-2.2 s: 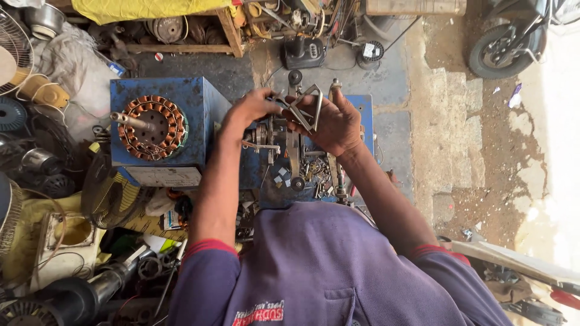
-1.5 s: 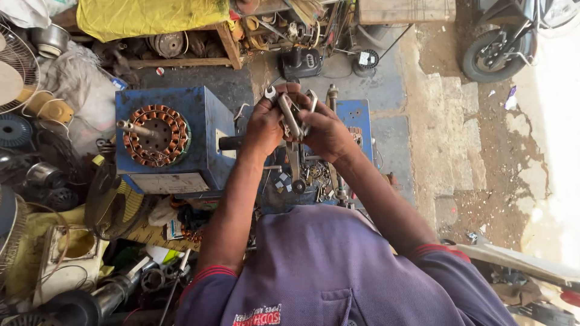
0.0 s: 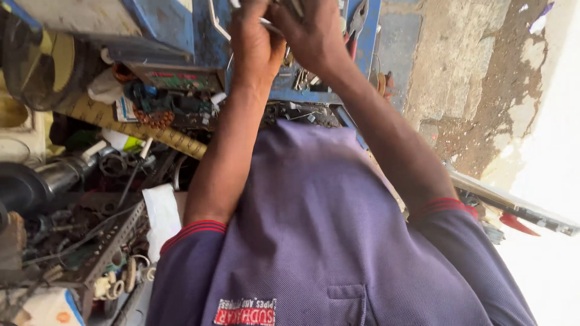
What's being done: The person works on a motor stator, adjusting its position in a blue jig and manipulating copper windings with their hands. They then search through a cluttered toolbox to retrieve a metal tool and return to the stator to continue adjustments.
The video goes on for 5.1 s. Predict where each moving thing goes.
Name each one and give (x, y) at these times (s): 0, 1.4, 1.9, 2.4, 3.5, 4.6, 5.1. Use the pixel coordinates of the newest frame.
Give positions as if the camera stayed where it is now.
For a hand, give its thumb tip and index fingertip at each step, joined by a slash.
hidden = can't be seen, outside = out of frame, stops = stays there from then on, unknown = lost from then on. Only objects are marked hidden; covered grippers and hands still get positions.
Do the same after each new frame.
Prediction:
bunch of angular metal brackets: (279, 11) (224, 46) (242, 128) (287, 128) (339, 112) (330, 116) (335, 117)
left hand: outside (224, 38)/(210, 3) (242, 125)/(245, 105) (272, 123)/(288, 103) (330, 59)/(330, 47) unknown

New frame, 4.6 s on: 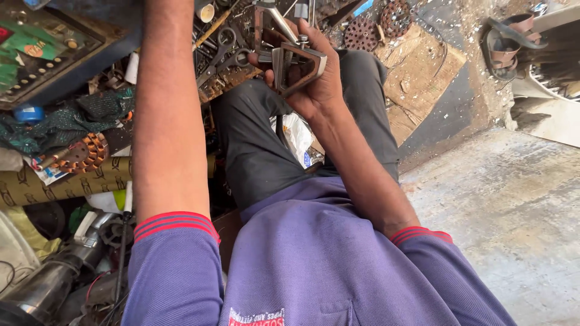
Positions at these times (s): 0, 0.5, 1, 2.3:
bunch of angular metal brackets: (288, 54) (299, 52) (299, 42) (294, 26)
right hand: (310, 24)/(275, 21) (323, 14)/(281, 12) (328, 4)/(290, 7) outside

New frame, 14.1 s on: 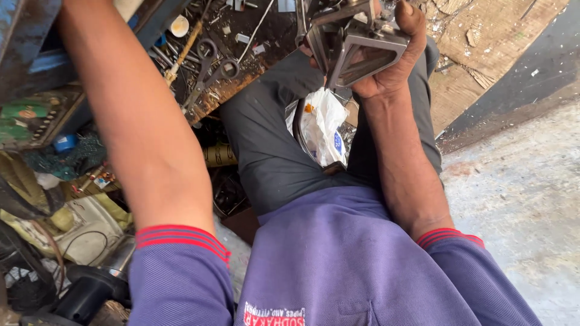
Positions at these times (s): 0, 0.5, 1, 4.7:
bunch of angular metal brackets: (352, 45) (347, 57) (344, 54) (344, 30)
right hand: (416, 15)/(346, 7) (410, 20)/(331, 3) (403, 19)/(335, 10) outside

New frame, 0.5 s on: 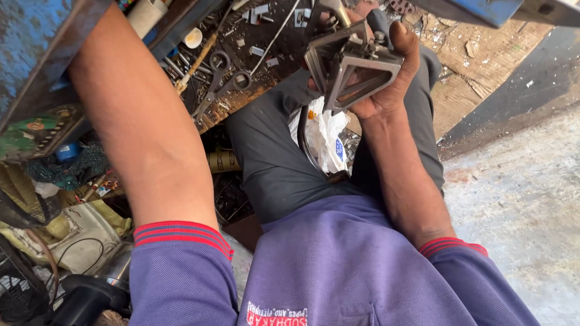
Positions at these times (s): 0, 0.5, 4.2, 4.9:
bunch of angular metal brackets: (352, 65) (348, 62) (349, 39) (346, 40)
right hand: (412, 31)/(337, 14) (405, 31)/(340, 21) outside (403, 0)/outside

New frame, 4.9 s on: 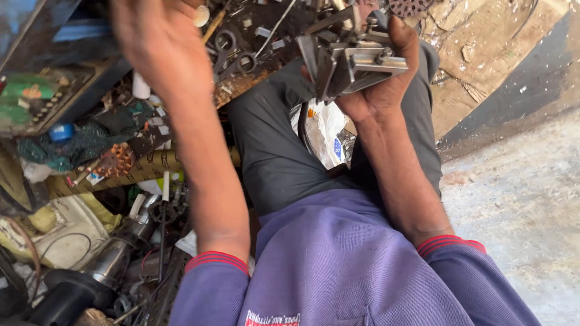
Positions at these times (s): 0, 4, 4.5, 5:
bunch of angular metal brackets: (349, 56) (317, 72) (318, 52) (344, 71)
right hand: (407, 24)/(347, 9) (357, 41)/(337, 48) (364, 26)/(336, 26) (375, 36)/(334, 16)

